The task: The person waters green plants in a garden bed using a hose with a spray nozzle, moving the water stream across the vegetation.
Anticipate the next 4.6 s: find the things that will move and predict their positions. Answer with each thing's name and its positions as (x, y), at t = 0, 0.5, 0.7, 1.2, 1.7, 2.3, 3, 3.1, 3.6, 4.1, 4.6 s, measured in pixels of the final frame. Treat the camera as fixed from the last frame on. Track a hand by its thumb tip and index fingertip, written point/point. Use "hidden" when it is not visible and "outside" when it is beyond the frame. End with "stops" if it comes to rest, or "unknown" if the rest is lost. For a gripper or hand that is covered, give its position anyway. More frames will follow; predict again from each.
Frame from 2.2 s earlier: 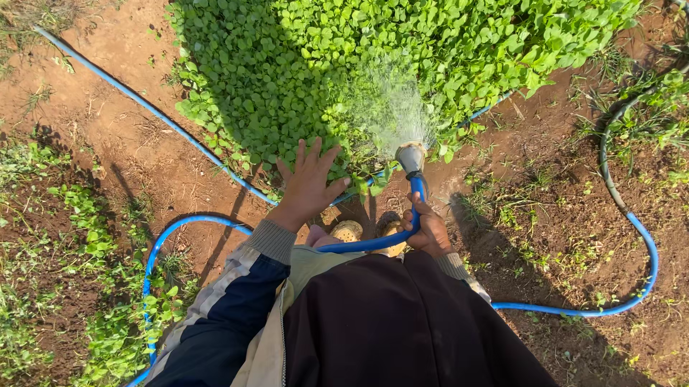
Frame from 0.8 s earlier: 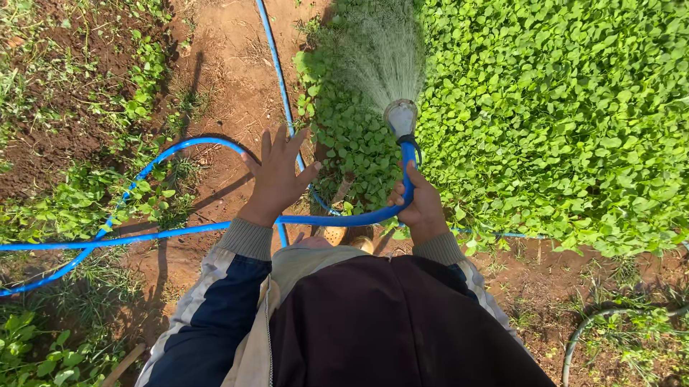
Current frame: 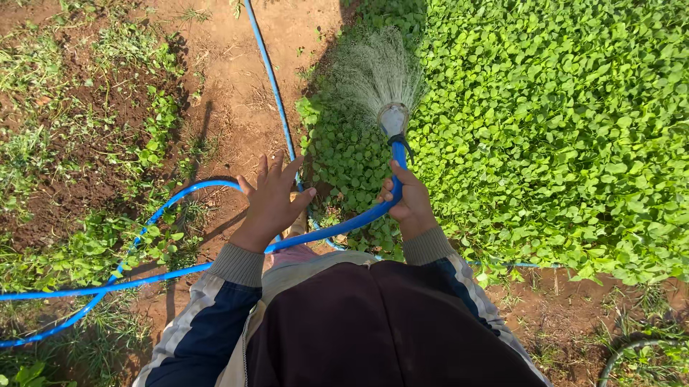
blue garden hose with spray nozzle: (398, 152) (393, 86) (401, 71) (431, 78) (425, 77) (393, 67) (374, 56) (368, 60) (363, 59) (368, 57) (376, 52)
left hand: (314, 194)/(300, 159) (292, 108)/(285, 73) (289, 89)/(284, 54) (301, 80)/(302, 46) (296, 83)/(297, 51) (282, 86)/(279, 55) (262, 81)/(257, 52) (260, 80)/(255, 51) (254, 81)/(248, 53) (256, 82)/(250, 55) (264, 86)/(258, 58)
right hand: (397, 164)/(391, 164) (389, 95)/(386, 99) (395, 83)/(392, 84) (414, 95)/(416, 93) (412, 94)/(414, 92) (389, 77)/(385, 81) (372, 63)/(368, 69) (368, 65)/(364, 72) (364, 66)/(360, 73) (367, 64)/(363, 70) (372, 63)/(369, 66)

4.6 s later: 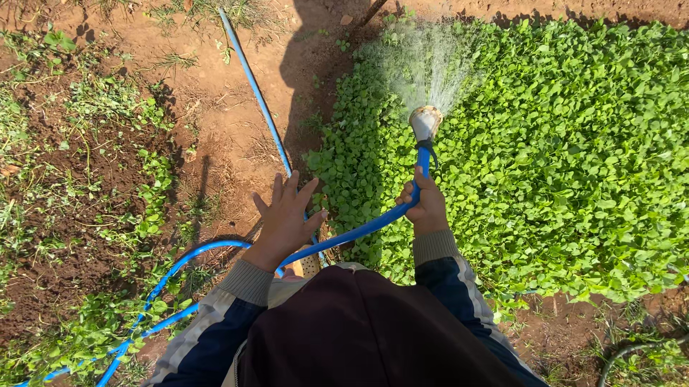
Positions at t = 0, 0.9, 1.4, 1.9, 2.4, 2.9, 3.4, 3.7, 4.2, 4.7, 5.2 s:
blue garden hose with spray nozzle: (424, 156) (404, 182) (395, 210) (393, 236) (401, 239) (422, 281) (454, 322) (453, 340) (443, 347) (452, 342) (462, 348)
left hand: (325, 213)/(314, 180) (328, 224)/(315, 192) (328, 232)/(316, 202) (328, 238)/(316, 207) (347, 252)/(336, 221) (381, 312)/(366, 279) (408, 381)/(389, 346) outside/(383, 363) outside/(378, 358) (389, 386)/(377, 348) outside/(396, 357)
right hand: (421, 168)/(415, 167) (407, 191)/(399, 195) (398, 218)/(392, 222) (396, 238)/(390, 247) (406, 247)/(397, 251) (429, 290)/(419, 295) (459, 331)/(447, 333) (458, 346)/(448, 351) (450, 353)/(440, 358) (456, 352)/(444, 351) (466, 360)/(455, 358)

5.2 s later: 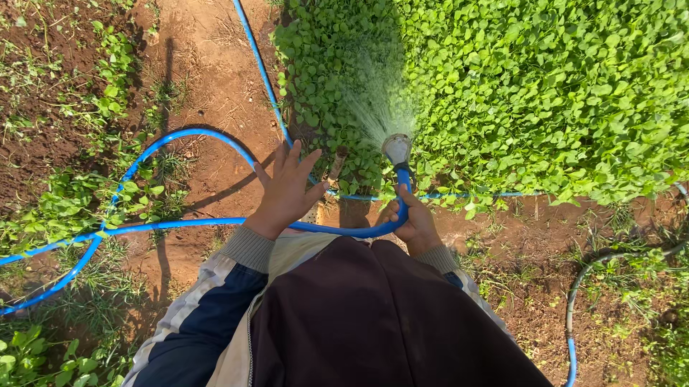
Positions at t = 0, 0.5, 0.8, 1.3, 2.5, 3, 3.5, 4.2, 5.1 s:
blue garden hose with spray nozzle: (403, 176) (431, 205) (444, 213) (455, 219) (406, 210) (401, 198) (406, 150) (437, 81) (506, 65)
left hand: (327, 187)/(318, 153) (355, 212)/(347, 179) (367, 226)/(360, 192) (382, 237)/(376, 204) (363, 263)/(347, 233) (348, 253)/(332, 222) (323, 209)/(310, 174) (387, 158)/(387, 111) (372, 182)/(382, 152)
right hand: (406, 185)/(396, 188) (430, 213)/(422, 214) (442, 223)/(434, 221) (450, 231)/(444, 228) (411, 223)/(402, 222) (405, 208)/(398, 209) (406, 163)/(399, 162) (436, 93)/(426, 100) (522, 77)/(492, 83)

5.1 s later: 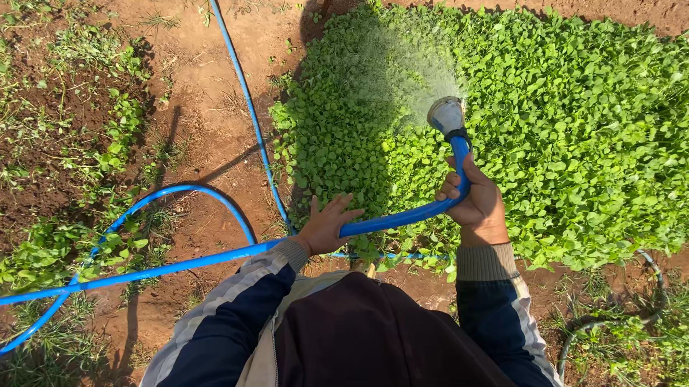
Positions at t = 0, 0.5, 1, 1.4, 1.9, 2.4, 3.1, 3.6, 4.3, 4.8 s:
blue garden hose with spray nozzle: (460, 146) (541, 120) (614, 107) (584, 128) (551, 130) (530, 131) (548, 129) (527, 121) (503, 104) (479, 104)
left hand: (352, 239)/(362, 212) (421, 243)/(443, 218) (520, 251)/(529, 221) (500, 247)/(502, 222) (465, 147)/(452, 115) (425, 129)/(407, 98) (446, 142)/(432, 107) (444, 146)/(428, 113) (425, 146)/(409, 115) (414, 148)/(398, 116)
right hand: (473, 156)/(451, 160) (533, 133)/(531, 138) (609, 118)/(605, 124) (586, 141)/(578, 148) (545, 144)/(539, 148) (518, 145)/(514, 146) (539, 144)/(534, 146) (522, 137)/(518, 138) (505, 119)/(497, 118) (485, 116)/(477, 119)

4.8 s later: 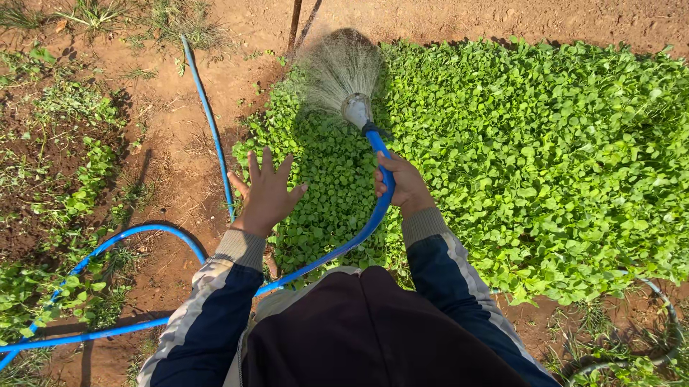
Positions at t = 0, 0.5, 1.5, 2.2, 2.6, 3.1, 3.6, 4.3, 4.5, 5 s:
blue garden hose with spray nozzle: (375, 140) (364, 153) (408, 130) (414, 135) (434, 135) (473, 144) (476, 149) (536, 134) (548, 132) (513, 147)
left hand: (306, 188)/(289, 156) (302, 191)/(285, 159) (308, 189)/(293, 157) (323, 191)/(310, 158) (329, 192)/(318, 158) (344, 196)/(335, 162) (348, 199)/(341, 164) (365, 201)/(359, 167) (375, 206)/(368, 171) (390, 208)/(383, 175)
right hand: (379, 152)/(378, 155) (368, 163)/(368, 166) (401, 144)/(402, 148) (410, 151)/(411, 154) (426, 149)/(426, 153) (461, 159)/(461, 160) (463, 164)/(464, 163) (527, 150)/(524, 150) (539, 150)/(537, 145) (509, 163)/(506, 165)

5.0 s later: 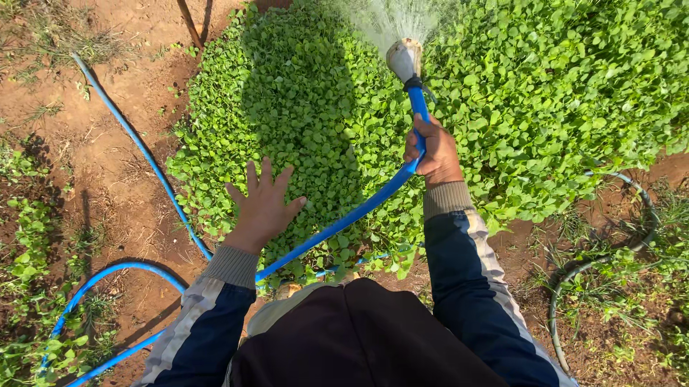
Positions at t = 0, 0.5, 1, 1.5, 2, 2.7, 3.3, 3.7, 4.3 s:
blue garden hose with spray nozzle: (417, 98) (396, 108) (369, 125) (351, 196) (360, 249) (399, 262) (487, 276) (542, 271) (613, 221)
left hand: (304, 203)/(288, 168) (322, 205)/(306, 173) (331, 221)/(312, 189) (288, 269)/(266, 240) (270, 306)/(251, 276) (305, 299)/(290, 266) (431, 290)/(418, 258) (485, 279)/(473, 247) (526, 221)/(512, 197)
right hand: (417, 117)/(416, 119) (399, 125)/(398, 128) (378, 137)/(378, 141) (363, 201)/(355, 206) (369, 256)/(367, 261) (408, 281)/(406, 283) (489, 293)/(484, 292) (544, 285)/(539, 287) (621, 236)/(612, 236)

